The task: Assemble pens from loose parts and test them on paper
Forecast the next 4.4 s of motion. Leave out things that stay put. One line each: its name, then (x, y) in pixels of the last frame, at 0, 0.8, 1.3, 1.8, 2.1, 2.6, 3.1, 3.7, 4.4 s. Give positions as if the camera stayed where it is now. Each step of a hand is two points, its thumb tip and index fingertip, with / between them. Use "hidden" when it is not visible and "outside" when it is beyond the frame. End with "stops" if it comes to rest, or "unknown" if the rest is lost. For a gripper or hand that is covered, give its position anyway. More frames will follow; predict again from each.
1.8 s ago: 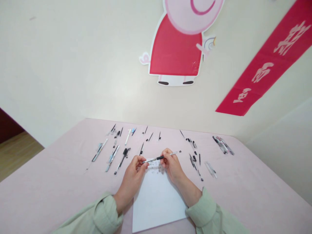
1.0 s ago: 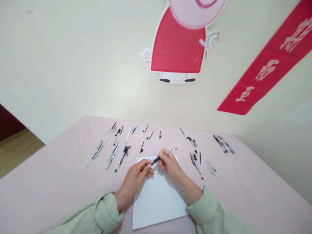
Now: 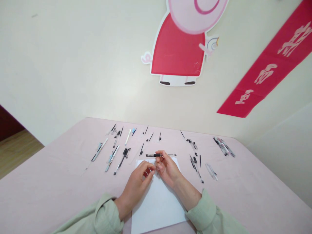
clear gel pen with black grip: (161, 155) (158, 158) (158, 158) (158, 159) (157, 159) (159, 159) (158, 160) (160, 161) (172, 153)
clear pen cap with black clip: (150, 155) (146, 158) (146, 157) (146, 159) (145, 159) (147, 158) (145, 159) (145, 163) (161, 145)
left hand: (154, 171)/(156, 172) (153, 171)/(155, 173) (152, 171)/(153, 173) (153, 172)/(155, 173) (153, 172)/(154, 174) (153, 172)/(156, 173) (153, 174)/(155, 176) (149, 163)/(147, 164) (147, 161)/(145, 154)
right hand: (163, 151)/(158, 153) (160, 155)/(154, 155) (160, 154)/(154, 155) (160, 155)/(154, 155) (159, 155)/(153, 156) (160, 155)/(154, 155) (160, 156)/(154, 156) (159, 156)/(153, 158) (184, 162)/(182, 162)

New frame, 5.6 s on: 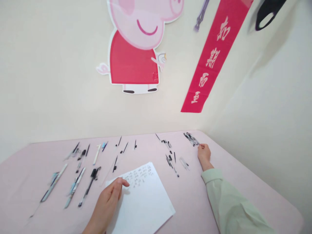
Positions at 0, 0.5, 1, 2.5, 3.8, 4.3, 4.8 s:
thin black ink refill: (158, 137) (158, 137) (158, 137) (147, 152) (142, 160) stops
small black pen end plug: (163, 141) (163, 141) (163, 141) (163, 141) (161, 141) (155, 147) (148, 155)
left hand: (122, 180)/(126, 189) (125, 183)/(129, 195) (126, 184)/(129, 196) (133, 193)/(138, 190) (136, 207)/(141, 199) stops
right hand: (199, 147)/(199, 145) (198, 146)/(197, 147) (169, 146)/(167, 147) (151, 154)/(150, 153) (163, 142)/(161, 142) (159, 145)/(157, 145) (152, 156)/(149, 155)

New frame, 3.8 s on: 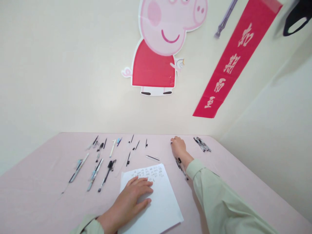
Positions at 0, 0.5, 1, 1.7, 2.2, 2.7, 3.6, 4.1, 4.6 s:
thin black ink refill: (153, 158) (153, 158) (153, 158) (153, 158) (153, 160) (148, 160) (135, 179) (128, 174) (153, 173)
small black pen end plug: (172, 142) (166, 148) (159, 154) stops
left hand: (148, 200)/(153, 194) (148, 199)/(152, 194) (148, 200)/(152, 194) (148, 200)/(153, 194) (148, 199)/(153, 194) (147, 186)/(151, 183) (138, 172)/(147, 172) (128, 166)/(136, 164) (126, 165)/(132, 161)
right hand: (173, 143)/(171, 143) (170, 146)/(167, 146) (163, 156)/(160, 155) (163, 165)/(161, 164) (161, 163)/(160, 163) (156, 166)/(155, 167) (145, 176)/(145, 178) (140, 187)/(139, 189) (164, 182)/(162, 185)

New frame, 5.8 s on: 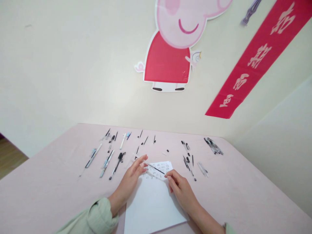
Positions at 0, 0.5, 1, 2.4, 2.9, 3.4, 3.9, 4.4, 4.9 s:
thin black ink refill: (156, 169) (154, 171) (153, 170) (139, 165) (138, 164) stops
small black pen end plug: (168, 151) (168, 151) (168, 151) (168, 151) (168, 151) (154, 164) (153, 165) stops
left hand: (145, 163)/(148, 157) (155, 180)/(161, 170) (154, 175)/(160, 170) (149, 168)/(148, 166) (148, 165)/(147, 164) stops
right hand: (169, 178)/(166, 181) (168, 179)/(164, 175) (167, 178)/(162, 174) (171, 156)/(170, 156) (170, 152)/(168, 151) (156, 168)/(155, 168) (155, 168)/(154, 168) stops

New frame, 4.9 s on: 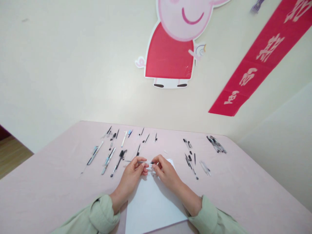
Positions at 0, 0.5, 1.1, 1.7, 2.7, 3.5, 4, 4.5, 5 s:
right hand: (154, 165)/(153, 165) (154, 165)/(154, 167) (155, 164)/(155, 170) (155, 165)/(155, 170) (154, 165)/(155, 170) (154, 166)/(154, 169) (154, 165)/(154, 169) (161, 157)/(160, 162) (168, 157)/(163, 156)

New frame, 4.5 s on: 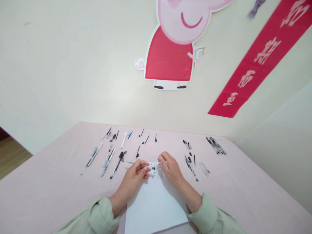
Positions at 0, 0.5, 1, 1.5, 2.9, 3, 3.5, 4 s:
thin black ink refill: (138, 165) (139, 165) (138, 163) (140, 165) (158, 150) (160, 151) stops
small black pen end plug: (154, 168) (154, 166) (152, 163) (155, 166) hidden hidden (163, 164) (163, 165)
right hand: (161, 159)/(159, 163) (168, 159)/(163, 157) (157, 165)/(156, 163) (151, 168)/(151, 170) (163, 156)/(165, 156) (163, 156)/(163, 153) (161, 159)/(160, 152) (161, 157)/(159, 156)

